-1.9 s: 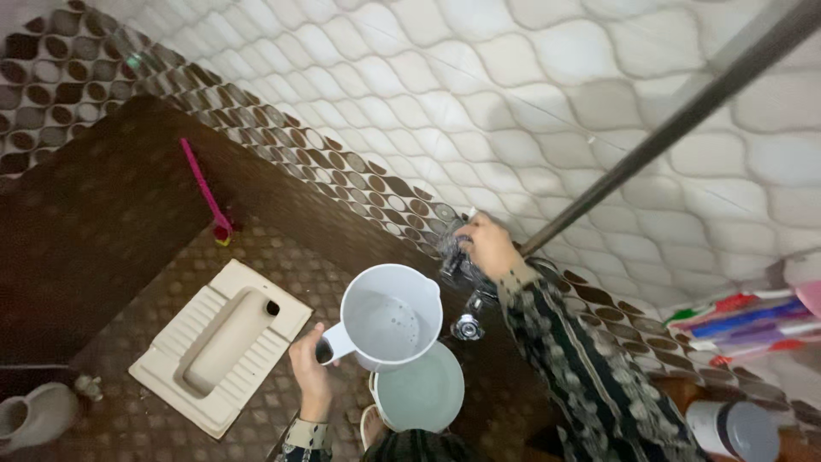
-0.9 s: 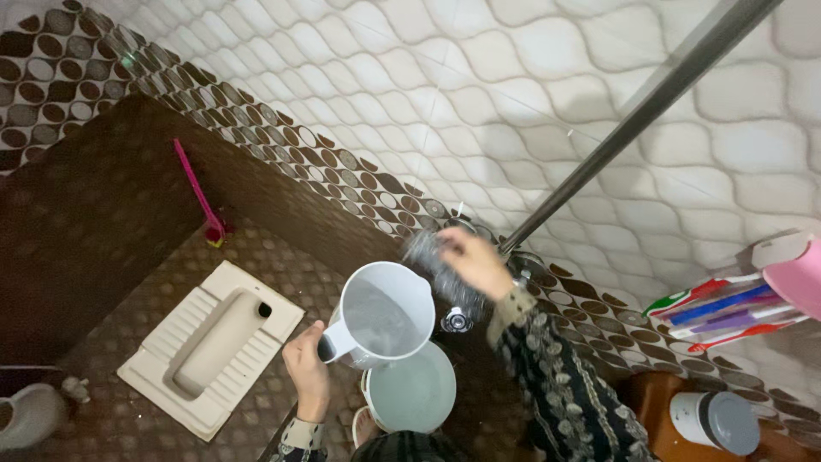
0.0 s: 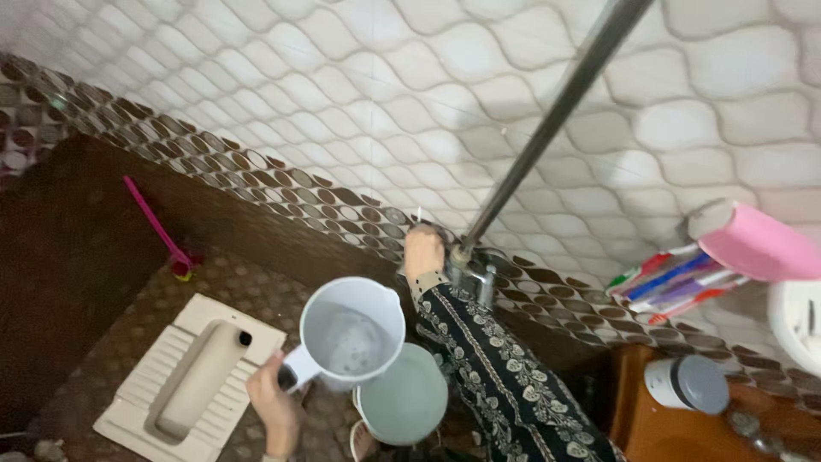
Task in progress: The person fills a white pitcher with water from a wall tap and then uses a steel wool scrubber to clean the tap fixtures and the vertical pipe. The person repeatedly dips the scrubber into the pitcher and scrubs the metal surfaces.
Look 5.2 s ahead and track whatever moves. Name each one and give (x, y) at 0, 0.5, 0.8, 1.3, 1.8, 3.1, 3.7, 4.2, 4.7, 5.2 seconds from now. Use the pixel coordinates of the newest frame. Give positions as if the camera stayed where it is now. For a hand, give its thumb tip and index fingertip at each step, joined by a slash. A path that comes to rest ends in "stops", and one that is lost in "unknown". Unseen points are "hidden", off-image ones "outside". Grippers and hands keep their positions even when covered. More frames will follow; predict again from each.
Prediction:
white plastic pitcher: (350, 332) (353, 333) (352, 345) (339, 347) (310, 335) (328, 329) (343, 345) (392, 361) (366, 351) (382, 352)
steel wool scrubber: (430, 231) (429, 223) (377, 252) (413, 261) (392, 310) (416, 199) (382, 268) (393, 384) (433, 274) (471, 281)
left hand: (276, 353)/(292, 362) (276, 351)/(291, 359) (273, 362)/(288, 372) (261, 373)/(282, 378) (231, 368)/(251, 374) (251, 347)/(267, 354) (265, 369)/(283, 385) (326, 372)/(332, 374) (289, 380)/(310, 387) (303, 376)/(319, 386)
right hand: (406, 242)/(404, 236) (413, 230)/(412, 225) (393, 266)/(389, 259) (422, 254)/(408, 247) (407, 300)/(410, 291) (414, 229)/(421, 201) (397, 282)/(383, 261) (379, 388)/(367, 358) (460, 289)/(435, 265) (489, 295)/(481, 277)

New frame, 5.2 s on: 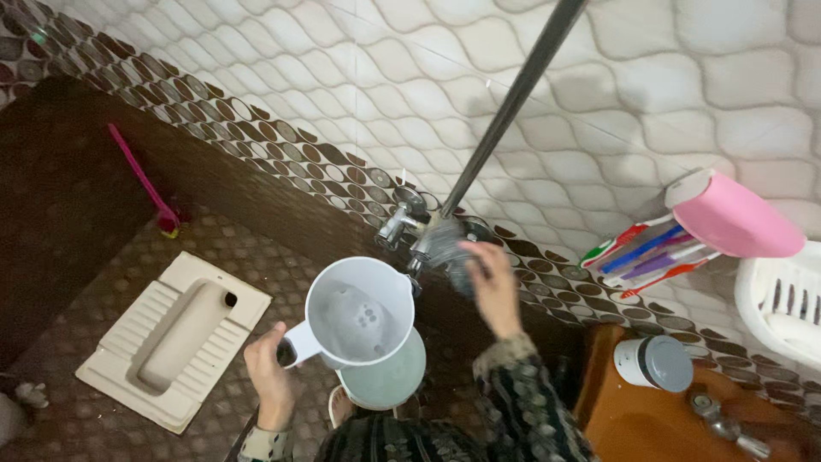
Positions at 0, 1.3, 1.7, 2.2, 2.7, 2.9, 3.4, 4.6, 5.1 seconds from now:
white plastic pitcher: (358, 313) (363, 305) (364, 315) (372, 316) (359, 312) (358, 312) (344, 307) (388, 342) (350, 332)
steel wool scrubber: (452, 250) (472, 240) (491, 238) (485, 258) (457, 277) (445, 237) (412, 290) (385, 370) (445, 328)
left hand: (276, 329)/(292, 340) (281, 318)/(297, 334) (284, 325)/(301, 339) (289, 328)/(307, 342) (277, 325)/(297, 338) (278, 325)/(297, 338) (262, 329)/(279, 337) (330, 334)/(329, 347) (275, 343)/(291, 355)
right hand: (468, 266)/(462, 247) (486, 252)/(486, 252) (497, 255)/(502, 237) (486, 263)/(491, 254) (469, 280)/(462, 262) (454, 249)/(452, 228) (415, 303)/(413, 284) (365, 353)/(367, 344) (457, 311)/(448, 298)

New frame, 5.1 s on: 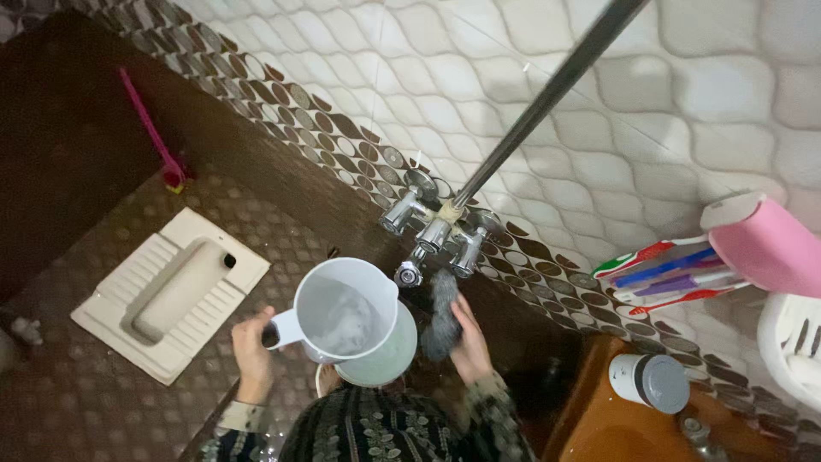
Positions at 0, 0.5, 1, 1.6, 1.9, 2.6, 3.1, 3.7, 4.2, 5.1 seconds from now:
white plastic pitcher: (344, 309) (336, 321) (336, 303) (335, 298) (339, 297) (331, 284) (301, 285) (322, 284) (307, 302) (307, 291)
steel wool scrubber: (441, 317) (425, 283) (409, 310) (406, 272) (419, 281) (402, 262) (421, 311) (433, 300) (397, 258) (416, 271)
left hand: (266, 311)/(282, 325) (250, 324)/(264, 334) (257, 308)/(271, 323) (254, 299)/(268, 314) (256, 302)/(274, 317) (249, 288)/(263, 304) (217, 294)/(232, 307) (237, 289)/(255, 301) (225, 317)/(243, 329) (222, 300)/(236, 318)
right hand: (456, 302)/(448, 286) (431, 276)/(432, 267) (411, 310)/(415, 300) (408, 296)/(405, 275) (430, 274)/(432, 260) (403, 289)/(400, 269) (398, 315)/(393, 305) (438, 314)/(441, 299) (405, 274)/(398, 258) (381, 274)/(392, 261)

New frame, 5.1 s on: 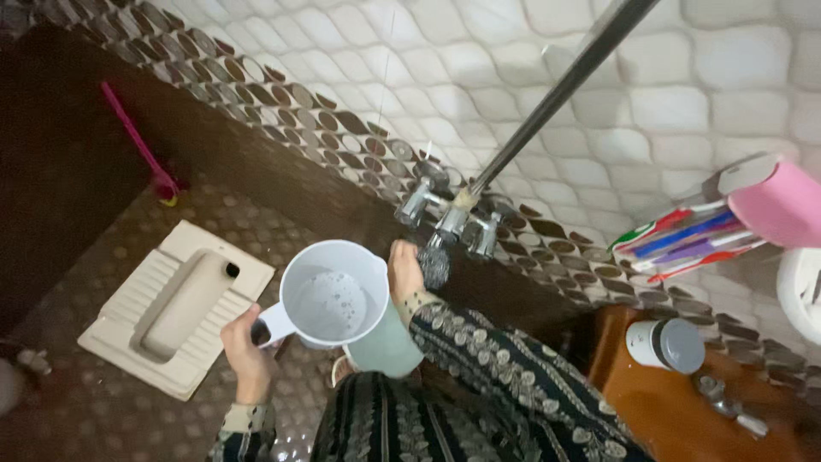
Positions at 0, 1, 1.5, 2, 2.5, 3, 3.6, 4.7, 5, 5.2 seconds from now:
white plastic pitcher: (332, 294) (341, 304) (361, 302) (376, 302) (388, 305) (399, 298) (363, 311) (370, 301) (367, 297) (356, 296)
steel wool scrubber: (431, 266) (449, 278) (474, 241) (445, 231) (452, 223) (484, 225) (439, 260) (427, 296) (423, 302) (427, 275)
left hand: (251, 311)/(266, 327) (267, 294)/(277, 311) (283, 308)/(298, 322) (301, 323)/(319, 333) (308, 318)/(325, 331) (319, 307)/(334, 319) (281, 327)/(298, 332) (292, 306)/(309, 322) (287, 304)/(306, 321) (276, 308)/(295, 318)
right hand: (397, 272)/(407, 258) (456, 271)/(456, 255) (482, 249)/(487, 229) (458, 241)/(449, 226) (458, 233)/(454, 217) (494, 236)/(491, 223) (439, 247)/(444, 237) (427, 280)/(429, 279) (416, 313)/(424, 301) (433, 294)/(435, 275)

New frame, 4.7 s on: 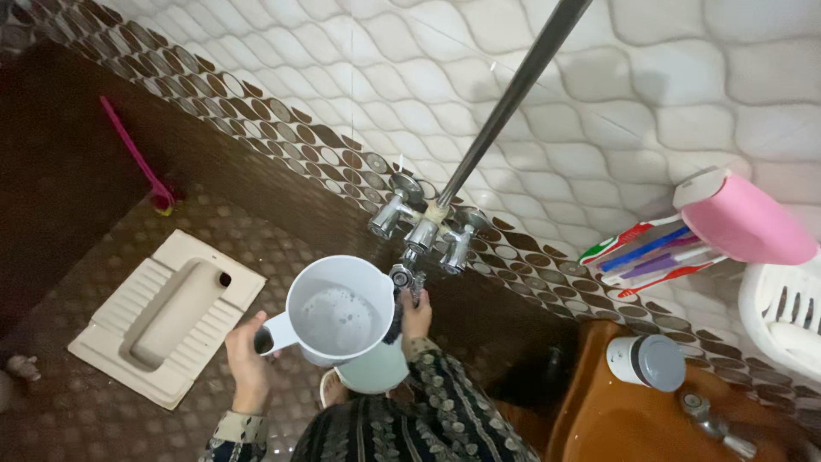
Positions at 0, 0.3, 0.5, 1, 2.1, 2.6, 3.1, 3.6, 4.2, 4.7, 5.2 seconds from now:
white plastic pitcher: (339, 309) (335, 305) (324, 305) (312, 297) (310, 274) (313, 265) (309, 283) (314, 281) (300, 279) (300, 262) (340, 279)
steel wool scrubber: (404, 305) (399, 311) (399, 283) (391, 205) (395, 203) (381, 176) (379, 185) (391, 185) (403, 196) (368, 222) (467, 222)
left hand: (257, 314)/(275, 331) (252, 312)/(271, 329) (241, 316)/(261, 327) (222, 314)/(238, 316) (223, 283)/(237, 294) (230, 272)/(238, 291) (223, 295)/(236, 303) (225, 290)/(239, 296) (206, 295)/(222, 308) (207, 274)/(223, 286) (250, 282)/(266, 298)
right hand: (404, 289)/(407, 287) (392, 322)/(400, 310) (405, 303)/(407, 284) (400, 197)/(403, 182) (405, 201)/(409, 200) (400, 182)/(401, 173) (395, 186)/(398, 184) (386, 178)/(393, 168) (391, 205)/(396, 207) (370, 232)/(365, 226) (469, 225)/(475, 212)

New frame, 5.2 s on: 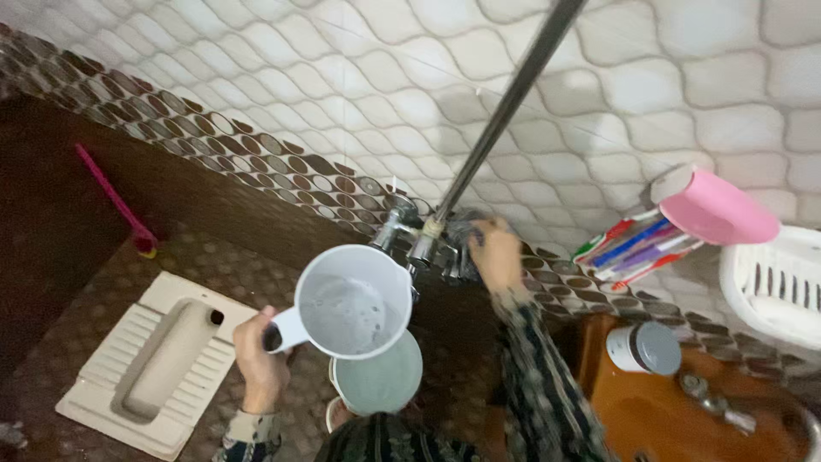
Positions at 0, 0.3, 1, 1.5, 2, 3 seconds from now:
white plastic pitcher: (351, 303) (392, 328) (390, 319) (342, 326) (364, 314) (387, 258)
steel wool scrubber: (467, 235) (399, 333) (432, 293) (470, 239) (451, 239) (457, 161)
left hand: (264, 316)/(281, 329) (323, 319)/(330, 332) (308, 334)/(327, 352) (258, 353)/(276, 361) (283, 328)/(302, 341) (284, 253)/(305, 264)
right hand: (468, 237)/(473, 225) (394, 331)/(374, 310) (446, 309)/(430, 279) (472, 233)/(478, 219) (455, 223)/(465, 219) (448, 167)/(465, 156)

